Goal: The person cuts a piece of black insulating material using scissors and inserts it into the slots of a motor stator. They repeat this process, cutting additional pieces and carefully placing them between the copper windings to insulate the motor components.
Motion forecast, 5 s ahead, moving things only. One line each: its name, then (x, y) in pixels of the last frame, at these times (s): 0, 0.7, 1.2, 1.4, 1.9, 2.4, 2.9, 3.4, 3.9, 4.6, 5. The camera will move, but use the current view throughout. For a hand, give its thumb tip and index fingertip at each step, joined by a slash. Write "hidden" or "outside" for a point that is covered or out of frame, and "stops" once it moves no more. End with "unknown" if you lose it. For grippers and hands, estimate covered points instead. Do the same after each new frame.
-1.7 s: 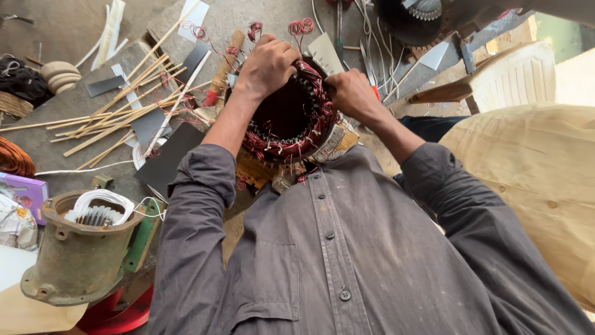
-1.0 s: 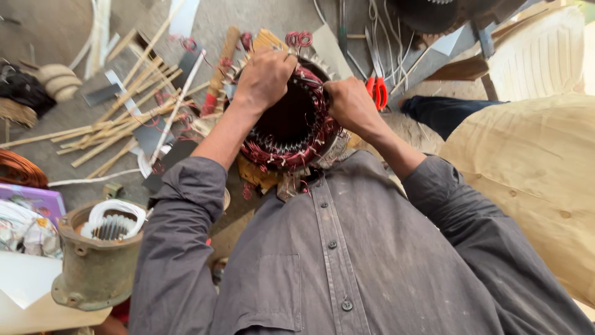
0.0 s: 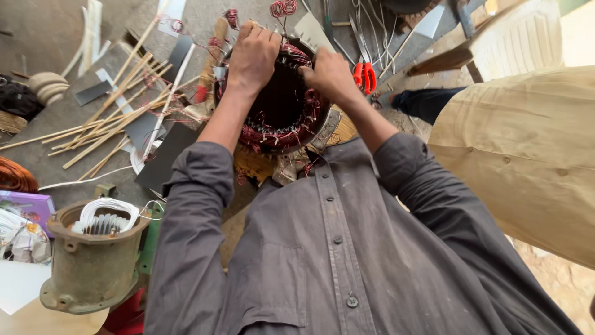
left hand: (267, 44)/(272, 44) (259, 51)/(266, 53) (260, 51)/(266, 29) (241, 77)/(242, 69) (245, 78)/(236, 75) (258, 90)/(239, 73) (273, 55)/(262, 54) (266, 58)/(263, 55) (314, 88)/(309, 87) (287, 77)/(285, 71) (328, 108)/(344, 81)
right hand: (301, 66)/(319, 63) (299, 78)/(318, 78) (323, 77)/(325, 76) (350, 89)/(347, 81) (303, 58)/(300, 47) (303, 62)/(297, 55) (301, 61)/(298, 55) (292, 55)/(296, 56) (300, 47)/(304, 37) (315, 65)/(314, 67) (306, 53)/(308, 57)

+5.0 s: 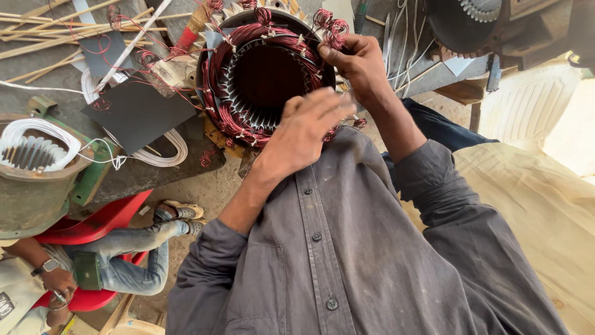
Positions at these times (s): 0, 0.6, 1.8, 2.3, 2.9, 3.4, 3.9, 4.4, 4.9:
pale grey insulation piece: (338, 13) (338, 13) (342, 98) (338, 120) (329, 106) (316, 97) (311, 89) (307, 80) (316, 85)
left hand: (321, 128)/(349, 110) (282, 133)/(295, 130) (314, 111)/(292, 116) (321, 118)/(304, 107) (312, 112)/(298, 116) (310, 113)/(297, 119) (300, 87)/(291, 80) (294, 64)/(296, 66) (303, 55)/(311, 51)
right hand: (323, 50)/(323, 54) (340, 27)/(355, 4) (341, 107)/(349, 100) (342, 106)/(343, 100) (333, 114)/(331, 93) (320, 107)/(319, 87) (319, 108)/(317, 84) (313, 95)/(312, 77) (320, 99)/(321, 78)

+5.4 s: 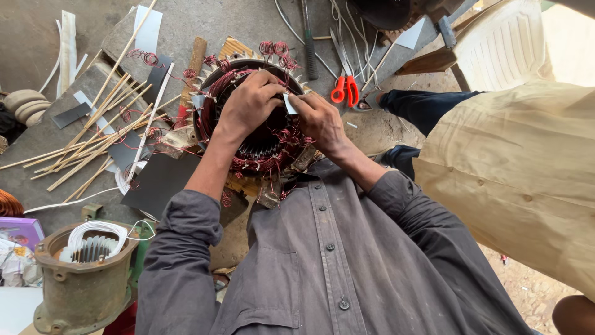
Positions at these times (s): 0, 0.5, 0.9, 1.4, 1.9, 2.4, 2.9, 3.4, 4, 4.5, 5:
pale grey insulation piece: (290, 104) (289, 103) (293, 106) (289, 104) (281, 98) (281, 96) (285, 96) (283, 98) (288, 98) (279, 98) (279, 98)
left hand: (280, 99)/(283, 88) (276, 98)/(281, 84) (279, 100)/(285, 97) (279, 95)/(284, 94) (262, 84)/(264, 84) (263, 84)/(265, 86) (275, 90)/(275, 88) (263, 89)/(263, 93) (275, 82)/(276, 84) (175, 122)/(176, 112) (237, 181)/(216, 175)
right hand: (301, 113)/(290, 93) (302, 109)/(289, 93) (307, 118)/(299, 98) (305, 117)/(298, 100) (303, 111)/(301, 99) (302, 106)/(299, 93) (301, 109)/(298, 98) (309, 120)/(302, 98) (303, 109)/(304, 104) (328, 131)/(326, 116) (345, 136)/(347, 125)

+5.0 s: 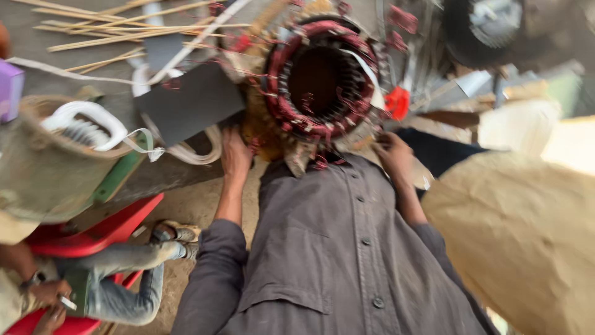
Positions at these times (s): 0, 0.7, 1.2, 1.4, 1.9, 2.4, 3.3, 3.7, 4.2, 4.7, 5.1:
red-handled scissors: (396, 93) (396, 93) (396, 93) (396, 93) (400, 92) (480, 72) (249, 153) (246, 153) stops
large black insulation sheet: (190, 102) (190, 102) (190, 102) (187, 104) (185, 140) (152, 170) (41, 236) (30, 255) (23, 256) (4, 262) outside
left hand: (253, 137)/(236, 122) (248, 130)/(237, 127) (232, 115)/(220, 119) (195, 101)/(216, 97) (199, 150)/(205, 147) (205, 164)/(208, 149) (189, 131)/(179, 124) (188, 132)/(187, 124) (192, 125)/(186, 119) (191, 119)/(179, 113) (192, 121)/(185, 115)
right hand: (373, 143)/(379, 134) (362, 146)/(363, 140) (370, 136)/(374, 132) (388, 120)/(400, 116) (388, 95)/(400, 110) (459, 104)/(454, 93) (263, 188)/(265, 165) (259, 188)/(261, 166) (256, 184)/(261, 166) (256, 181)/(261, 165) (256, 179)/(265, 167)

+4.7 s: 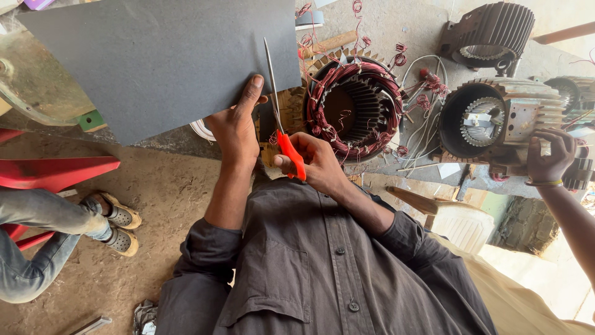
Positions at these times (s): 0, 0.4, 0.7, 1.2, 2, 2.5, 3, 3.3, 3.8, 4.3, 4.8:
red-handled scissors: (280, 128) (279, 129) (281, 127) (283, 123) (268, 129) (461, 133) (394, 161) (386, 160) (384, 160) (393, 151) (393, 151)
large black insulation sheet: (167, 60) (168, 62) (175, 73) (184, 77) (178, 107) (202, 38) (252, 39) (263, 62) stops
black insulation strip: hidden hidden hidden hidden (264, 76) (264, 76) hidden hidden hidden (301, 130) (421, 148)
left hand: (256, 79)/(241, 71) (255, 81)/(246, 76) (258, 86)/(249, 82) (267, 96)/(261, 96) (248, 126)/(238, 122) (238, 73)/(229, 73) (265, 90)/(253, 69) (245, 89)/(249, 82) (243, 115)/(240, 96) (309, 152)/(286, 120) (388, 161)/(391, 149)
right hand: (278, 160)/(282, 152) (277, 160)/(285, 156) (277, 158)/(286, 154) (277, 154)/(289, 150) (264, 148)/(266, 152) (436, 155)/(434, 145) (390, 164)/(389, 165) (375, 152)/(379, 158) (396, 160)/(391, 159) (417, 210)/(418, 212) (429, 166)/(422, 161)

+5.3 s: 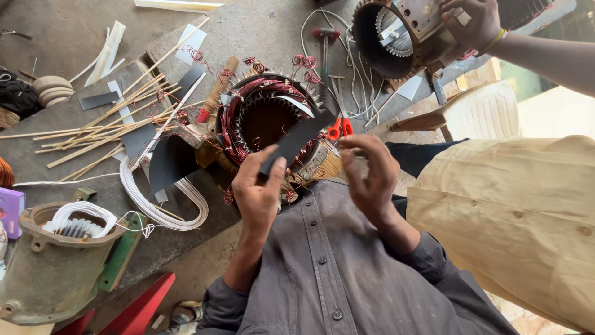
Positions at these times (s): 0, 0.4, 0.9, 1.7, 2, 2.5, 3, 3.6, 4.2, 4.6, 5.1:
black insulation strip: (297, 141) (343, 167) (299, 102) (305, 107) (308, 112) (305, 113) (300, 113) (302, 115) (301, 117) (294, 111) (293, 104)
left hand: (282, 160)/(278, 147) (305, 166)/(294, 145) (284, 96)/(286, 88) (292, 107)/(289, 108) (297, 109)/(296, 109) (293, 111)/(290, 112) (287, 109)/(285, 108) (292, 110)/(291, 109) (288, 109)/(294, 106) (285, 104)/(290, 103) (286, 108)/(285, 106)
right hand: (341, 151)/(346, 135) (342, 158)/(335, 147) (305, 105)/(303, 101) (308, 121)/(308, 115) (313, 125)/(311, 115) (311, 124)/(310, 121) (312, 125)/(311, 121) (314, 127)/(312, 117) (315, 134)/(312, 122) (308, 113)/(305, 106) (300, 111)/(302, 111)

